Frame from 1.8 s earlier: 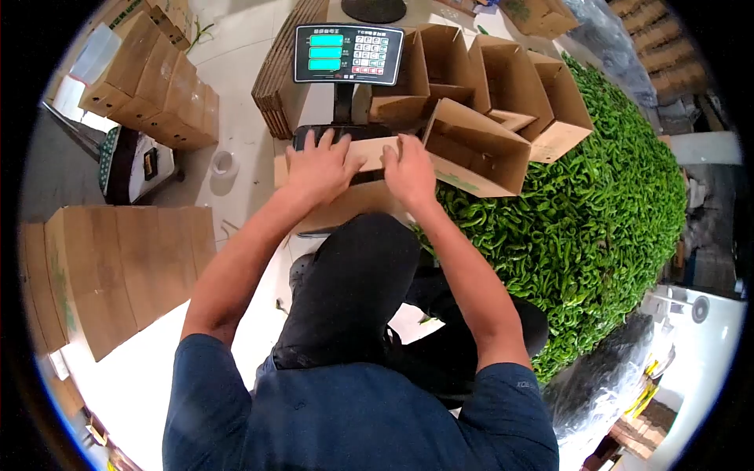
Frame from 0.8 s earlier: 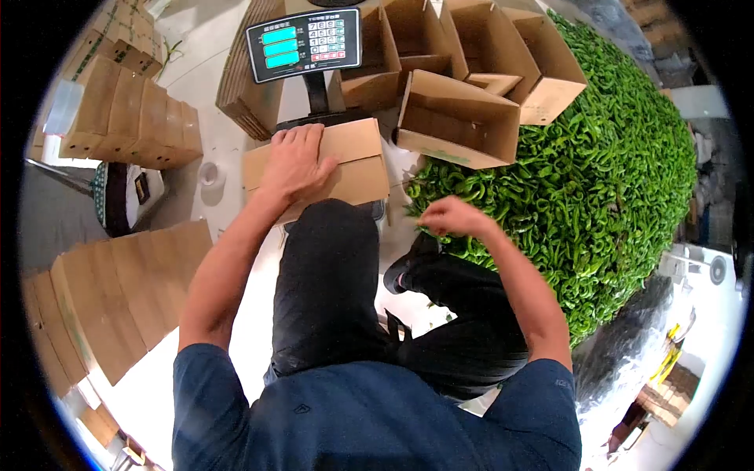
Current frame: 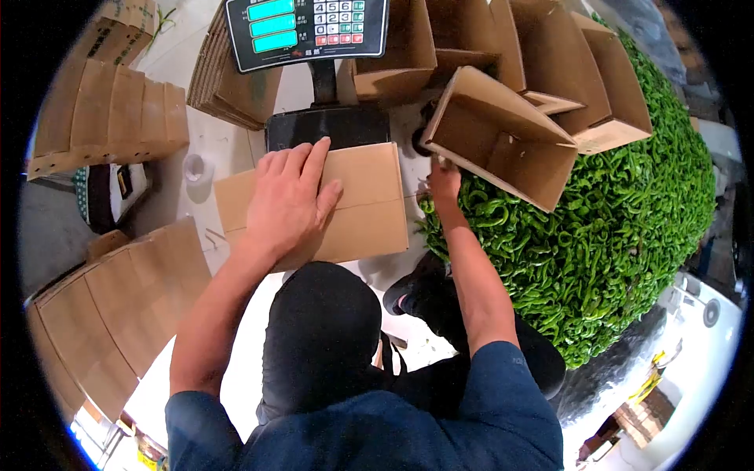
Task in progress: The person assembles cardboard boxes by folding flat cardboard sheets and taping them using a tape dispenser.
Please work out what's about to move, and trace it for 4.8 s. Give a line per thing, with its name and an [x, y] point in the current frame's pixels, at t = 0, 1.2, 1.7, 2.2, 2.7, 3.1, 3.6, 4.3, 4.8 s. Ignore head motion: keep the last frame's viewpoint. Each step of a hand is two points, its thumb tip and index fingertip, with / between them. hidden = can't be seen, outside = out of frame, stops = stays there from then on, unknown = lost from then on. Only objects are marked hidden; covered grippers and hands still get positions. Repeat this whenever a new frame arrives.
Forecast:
brown cardboard box: [313, 206] [320, 199] [327, 192] stops
yellow tape dispenser: hidden [471, 214] [326, 235] [322, 233] [315, 237] [299, 241] [279, 241] [305, 224] [309, 220]
left hand: [335, 183]/[321, 139] [334, 190]/[323, 149] [316, 191]/[319, 147] [255, 206]/[285, 212] [270, 217]/[287, 216] [159, 228]/[168, 230] [175, 224]/[187, 225] [269, 214]/[263, 204] [224, 194]/[241, 166]
right hand: [428, 158]/[445, 157] [491, 218]/[490, 189] [390, 210]/[390, 175] [390, 219]/[388, 178] [388, 218]/[386, 176] [383, 216]/[380, 175] [370, 220]/[362, 182] [383, 212]/[376, 175] [386, 212]/[381, 176]

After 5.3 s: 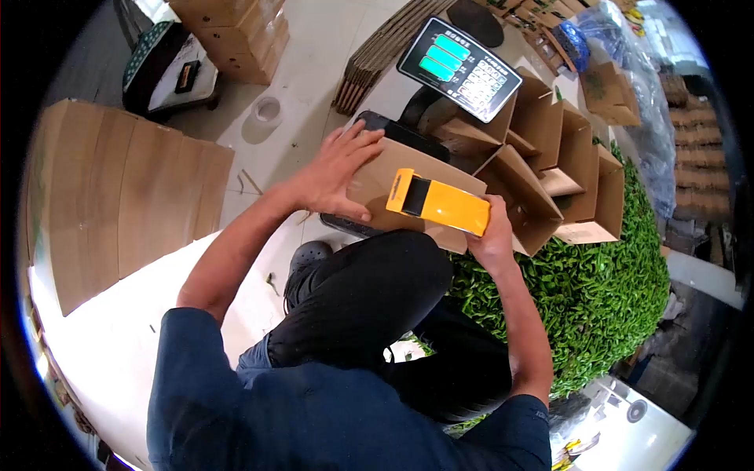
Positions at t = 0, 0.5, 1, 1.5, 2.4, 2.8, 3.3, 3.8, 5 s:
brown cardboard box: [401, 192] [413, 194] [399, 192] [396, 193] [421, 201] [419, 202] [418, 200] [371, 184] [593, 333]
yellow tape dispenser: [438, 201] [512, 229] [470, 225] [466, 224] [451, 208] [391, 277] [383, 286] [383, 286] hidden
left hand: [369, 217]/[381, 144] [367, 214]/[382, 148] [432, 227]/[443, 172] [466, 241]/[489, 200] [466, 225]/[488, 200] [479, 207]/[486, 186] [453, 185]/[476, 165] [325, 148]/[342, 151] [333, 141]/[331, 138]
right hand: [466, 224]/[480, 199] [535, 247]/[545, 224] [469, 242]/[483, 223] [456, 238]/[469, 212] [427, 215]/[429, 205] [391, 278]/[392, 278] [451, 237]/[447, 237] [445, 197]/[428, 186] [589, 315]/[591, 311]

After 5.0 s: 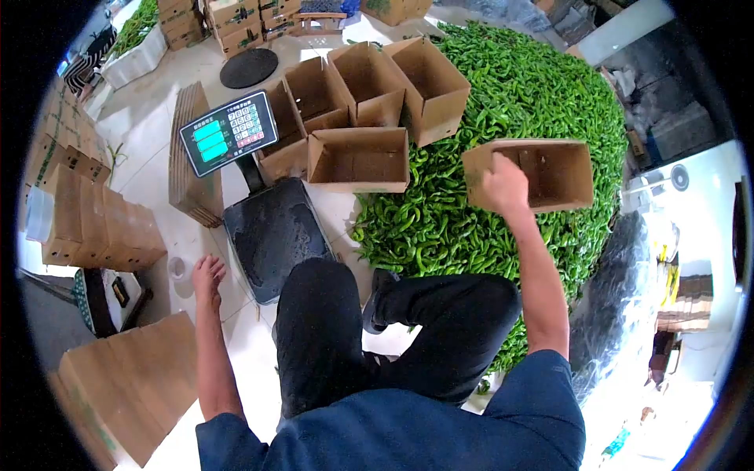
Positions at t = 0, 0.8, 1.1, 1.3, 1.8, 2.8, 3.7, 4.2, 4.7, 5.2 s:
brown cardboard box: [528, 175] [484, 77] stops
brown cardboard box: hidden [183, 154] [183, 154] [180, 156] [172, 182] [238, 307] [248, 261] [251, 233] [265, 223] [272, 232]
left hand: [208, 255]/[210, 253] [182, 236]/[161, 224] [174, 213]/[166, 184] [180, 212]/[167, 188] [183, 246]/[176, 246] [198, 375]/[193, 370] [195, 295]/[177, 287] [197, 275]/[180, 262] [184, 238]/[183, 226] [223, 228]/[211, 204]
right hand: [491, 170]/[492, 165] [500, 110]/[497, 90] [473, 138]/[477, 116] [442, 186]/[443, 168] [409, 219]/[408, 200] [278, 286]/[279, 247] [308, 216]/[317, 213] [287, 195]/[300, 182] [298, 165]/[296, 173] [282, 208]/[296, 167]

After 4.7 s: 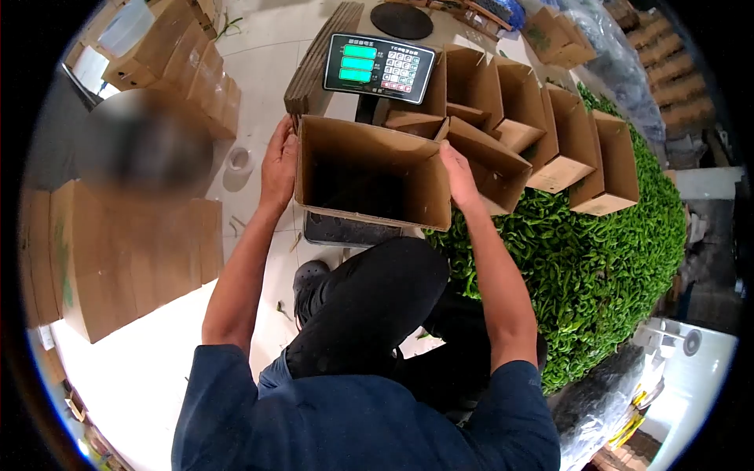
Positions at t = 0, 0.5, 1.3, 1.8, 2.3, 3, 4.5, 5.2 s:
brown cardboard box: [372, 172] [374, 185] [365, 184] stops
left hand: [292, 137]/[292, 124] [338, 153]/[345, 123] [389, 191]/[381, 158] [397, 193]/[383, 160] [396, 193]/[383, 163] [397, 191]/[401, 161] [343, 167]/[363, 173] [353, 174]/[357, 176]
right hand: [443, 141]/[429, 146] [402, 170]/[434, 141] [406, 161]/[425, 144] [431, 182]/[436, 189] [398, 257]/[399, 259] [380, 277]/[384, 270] [429, 194]/[432, 173] [425, 194]/[431, 175]

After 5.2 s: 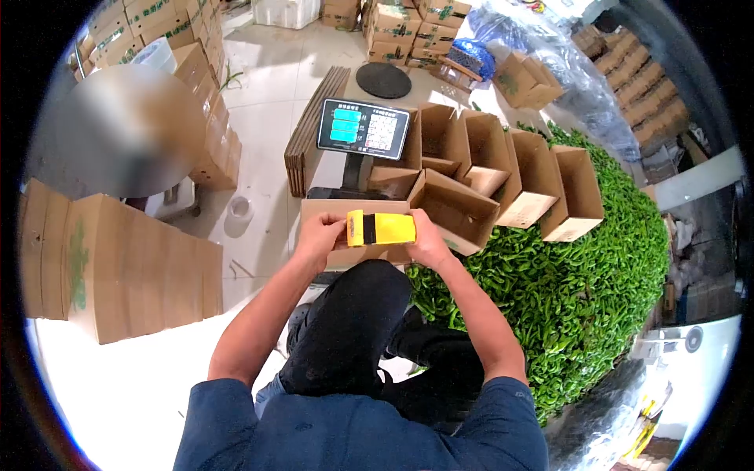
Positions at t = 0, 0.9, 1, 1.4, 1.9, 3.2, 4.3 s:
left hand: [344, 219]/[347, 221] [342, 218]/[340, 215] [342, 218]/[345, 218] [321, 212]/[315, 211] [254, 210]/[258, 216] [299, 239]/[293, 235] [320, 252]/[316, 211]

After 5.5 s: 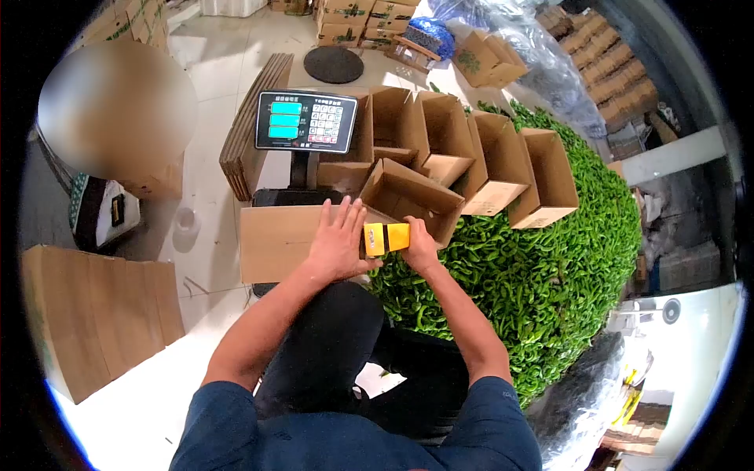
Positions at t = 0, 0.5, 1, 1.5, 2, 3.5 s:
yellow tape dispenser: [386, 238] [367, 241] [361, 247] [362, 252] [343, 259] [346, 326]
brown cardboard box: [304, 244] [292, 244] [290, 244] [299, 243] [320, 246] [315, 257]
left hand: [379, 261]/[362, 208] [357, 265]/[353, 214] [351, 264]/[355, 217] [352, 263]/[357, 216] [351, 262]/[359, 216] [338, 239]/[350, 210]
right hand: [405, 244]/[407, 218] [371, 260]/[373, 230] [364, 267]/[365, 239] [375, 257]/[373, 245] [358, 262]/[358, 253] [345, 325]/[339, 319]

